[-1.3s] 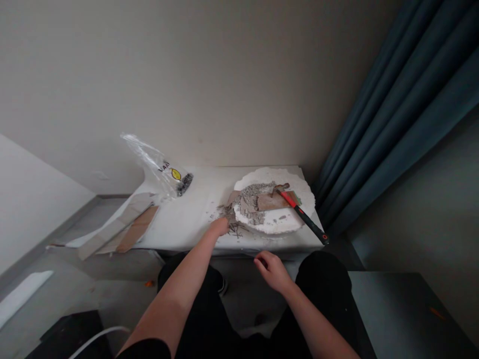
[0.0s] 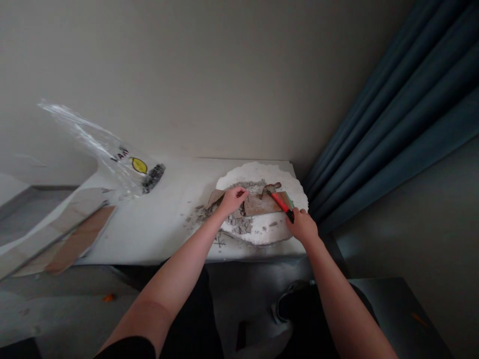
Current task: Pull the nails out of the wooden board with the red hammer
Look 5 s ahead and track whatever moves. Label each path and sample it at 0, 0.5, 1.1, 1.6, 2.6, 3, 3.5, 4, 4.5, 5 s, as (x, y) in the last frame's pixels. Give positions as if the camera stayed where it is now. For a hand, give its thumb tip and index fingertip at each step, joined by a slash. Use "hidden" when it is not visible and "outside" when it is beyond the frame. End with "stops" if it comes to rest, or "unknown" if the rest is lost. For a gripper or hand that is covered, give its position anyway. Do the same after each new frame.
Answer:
red and black claw hammer: (285, 207) (284, 206) (284, 206) (285, 207) (268, 219) (269, 214) (269, 216) (264, 220) (263, 221) (267, 218)
small metal nail: (247, 191) (245, 200) stops
left hand: (248, 193)/(248, 196) (247, 203)/(246, 203) (249, 205)/(248, 205) (248, 205)/(248, 205) (248, 208)/(247, 196) stops
right hand: (288, 217)/(292, 212) (284, 213)/(289, 209) (284, 214)/(290, 209) (284, 214)/(290, 211) (272, 233)/(267, 212) (270, 229)/(266, 209) (272, 229)/(267, 209) (270, 230)/(265, 210) stops

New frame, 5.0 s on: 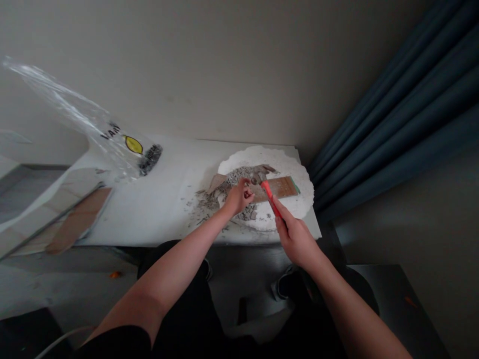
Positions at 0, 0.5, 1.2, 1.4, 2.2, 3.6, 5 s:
red and black claw hammer: (275, 206) (273, 208) (272, 211) (274, 209) hidden (287, 207) (287, 208)
left hand: (252, 196)/(251, 185) (252, 196)/(250, 183) (241, 188)/(240, 175) (234, 183)/(232, 171) (203, 221)/(199, 219) (255, 191)/(257, 188) (255, 192)/(254, 192)

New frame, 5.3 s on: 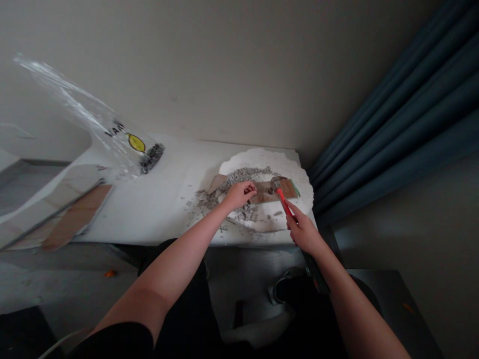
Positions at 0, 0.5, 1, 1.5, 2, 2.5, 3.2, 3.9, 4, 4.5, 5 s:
red and black claw hammer: (287, 209) (283, 206) (277, 205) (280, 205) (277, 208) (274, 210) (280, 206) (276, 210) (274, 213) (274, 211) (282, 210)
left hand: (255, 193)/(255, 193) (255, 195)/(255, 184) (255, 196)/(254, 182) (255, 196)/(255, 184) (255, 196)/(255, 184) (255, 196)/(255, 184) (255, 197)/(256, 184) (255, 197)/(255, 182) (255, 197)/(255, 183) (237, 183)/(237, 172) (211, 218)/(206, 216)
right hand: (286, 215)/(283, 200) (284, 219)/(281, 199) (277, 219)/(272, 199) (279, 219)/(275, 197) (278, 219)/(273, 199) (278, 220)/(273, 199) (278, 219)/(275, 198) (277, 221)/(274, 200) stops

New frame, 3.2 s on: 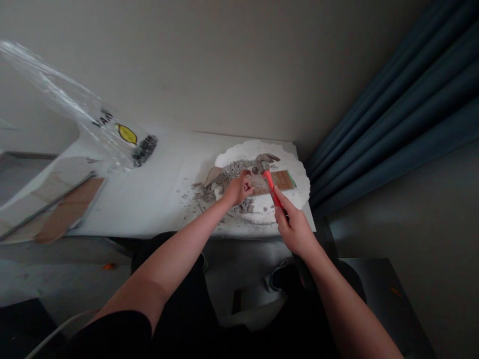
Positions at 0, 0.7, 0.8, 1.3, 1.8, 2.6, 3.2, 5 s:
red and black claw hammer: (275, 197) (272, 202) (270, 205) (270, 203) (278, 202) (289, 200) (290, 201) (290, 197)
small metal nail: hidden hidden hidden hidden hidden (229, 172) (255, 178) (253, 181)
left hand: (251, 190)/(252, 177) (251, 189)/(251, 175) (252, 190)/(251, 175) (233, 176)/(232, 165) (207, 211)/(202, 209) (229, 179)/(230, 170) (256, 184)/(256, 183) (254, 187)/(255, 180)

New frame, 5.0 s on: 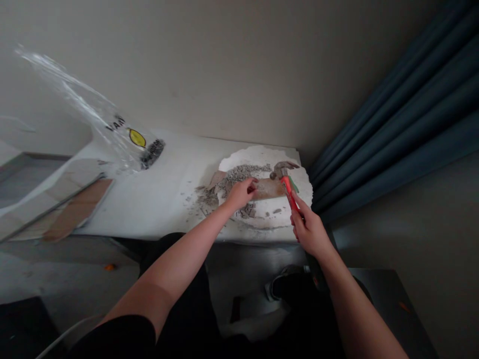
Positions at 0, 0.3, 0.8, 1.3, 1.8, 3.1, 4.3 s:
red and black claw hammer: (293, 201) (280, 204) (276, 206) (276, 205) (273, 208) (290, 205) (291, 205)
left hand: (257, 191)/(258, 184) (256, 191)/(257, 178) (256, 193)/(256, 180) (254, 192)/(254, 178) (230, 179)/(229, 167) (207, 206)/(203, 204) (257, 188)/(257, 187)
right hand: (293, 212)/(291, 192) (282, 214)/(278, 194) (278, 214)/(274, 196) (278, 216)/(274, 195) (272, 219)/(269, 199) (289, 210)/(287, 196) (290, 212)/(288, 196)

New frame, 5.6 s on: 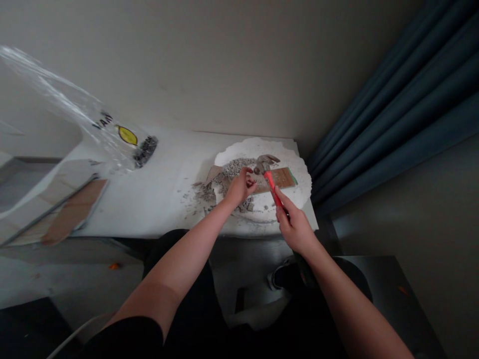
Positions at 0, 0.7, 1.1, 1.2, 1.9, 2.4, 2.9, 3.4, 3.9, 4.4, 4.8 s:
red and black claw hammer: (276, 197) (273, 204) (274, 204) (275, 201) (272, 204) (292, 197) (287, 201) stops
small metal nail: hidden hidden hidden hidden hidden hidden (198, 184) (259, 179) stops
left hand: (256, 186)/(253, 174) (254, 188)/(253, 176) (251, 188)/(252, 173) (247, 184)/(248, 170) (203, 173)/(200, 165) (210, 213)/(206, 212) (198, 185)/(195, 179) (259, 185)/(261, 183) (258, 182)/(257, 185) stops
right hand: (275, 210)/(272, 189) (276, 212)/(272, 193) (276, 211)/(272, 193) (274, 212)/(271, 192) (273, 214)/(269, 195) (289, 202)/(289, 187) (285, 204)/(284, 190) stops

